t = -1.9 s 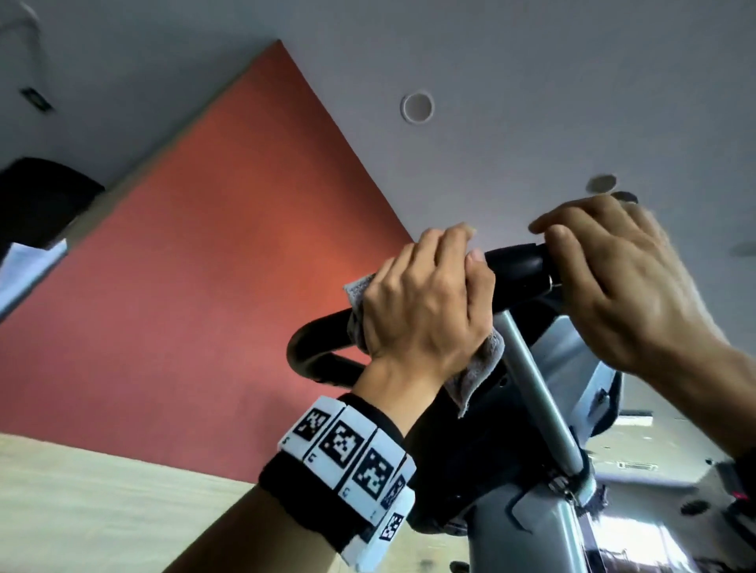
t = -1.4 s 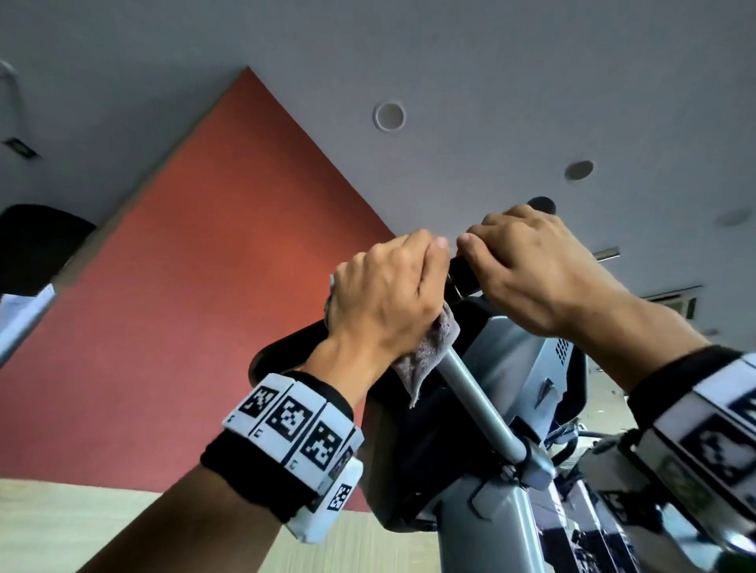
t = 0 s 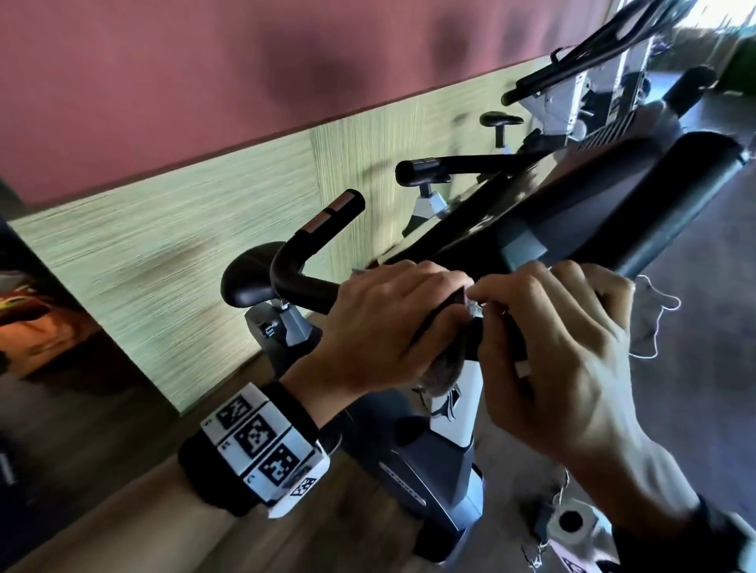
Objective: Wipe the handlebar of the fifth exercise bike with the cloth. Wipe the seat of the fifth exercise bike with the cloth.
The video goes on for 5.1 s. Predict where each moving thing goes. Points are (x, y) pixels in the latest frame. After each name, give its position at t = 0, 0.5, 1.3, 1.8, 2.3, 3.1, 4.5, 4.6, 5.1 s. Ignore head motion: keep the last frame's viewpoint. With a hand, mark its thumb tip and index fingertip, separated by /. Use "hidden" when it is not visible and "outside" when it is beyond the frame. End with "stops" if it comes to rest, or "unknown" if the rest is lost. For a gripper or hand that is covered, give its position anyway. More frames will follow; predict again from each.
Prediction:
grey cleaning cloth: (444, 352) (306, 296) (338, 235) (347, 228) (345, 230) (340, 235) (206, 330) (212, 320) (225, 266)
left hand: (459, 292)/(459, 277) (303, 251)/(332, 251) (348, 202)/(338, 201) (356, 186)/(353, 201) (359, 192)/(352, 202) (354, 211)/(344, 206) (208, 307)/(202, 312) (212, 299)/(212, 300) (228, 253)/(226, 253)
right hand: (506, 300)/(484, 298) (300, 308)/(315, 303) (287, 266)/(306, 262) (291, 267)/(311, 256) (292, 260)/(312, 255) (292, 266)/(313, 264) (234, 343)/(244, 341) (226, 318)/(224, 325) (241, 262)/(228, 271)

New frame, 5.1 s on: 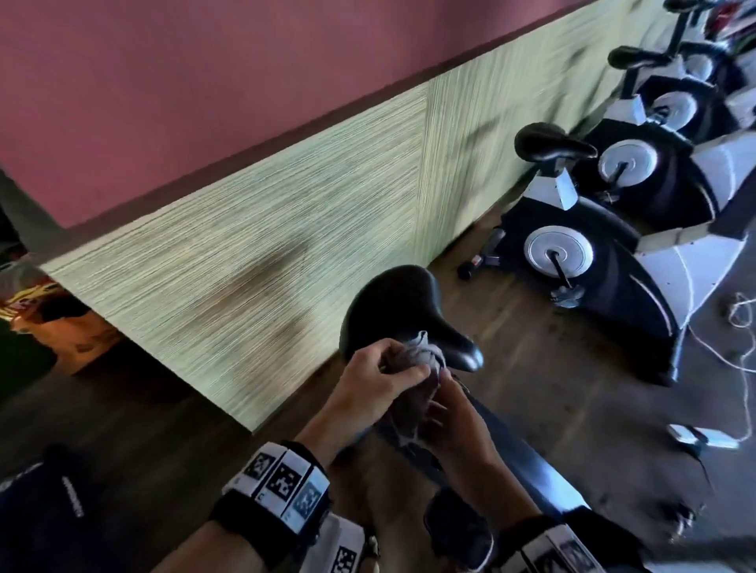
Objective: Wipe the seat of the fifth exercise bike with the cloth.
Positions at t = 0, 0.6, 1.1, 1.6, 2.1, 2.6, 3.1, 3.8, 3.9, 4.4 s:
grey cleaning cloth: (415, 380) (414, 306) (403, 286) (423, 292) (430, 310) (430, 312) (435, 327) (442, 331) (443, 328) (450, 334)
left hand: (425, 364)/(420, 362) (390, 280)/(383, 280) (385, 270)/(381, 273) stops
right hand: (436, 370)/(410, 380) (418, 307)/(429, 285) (396, 286)/(415, 271) (421, 295)/(438, 297) (429, 297)/(438, 307) (431, 307)/(442, 311) (436, 316)/(444, 324) (442, 316)/(449, 329) (437, 308)/(444, 323) (447, 324)/(454, 333)

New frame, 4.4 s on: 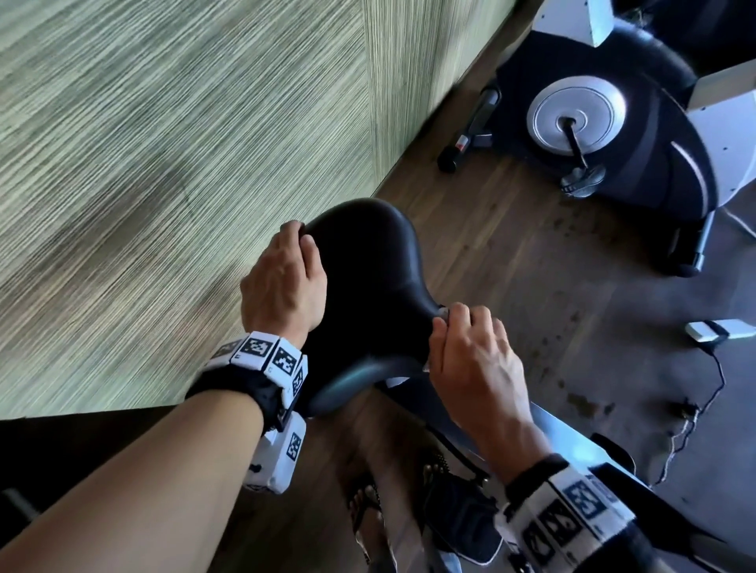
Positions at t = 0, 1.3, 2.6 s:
grey cleaning cloth: (443, 333) (320, 334) (338, 224)
left hand: (308, 236)/(302, 228) (362, 327)/(334, 272) (338, 205)/(322, 209)
right hand: (437, 320)/(449, 324) (401, 282)/(398, 257) (379, 277)/(397, 238)

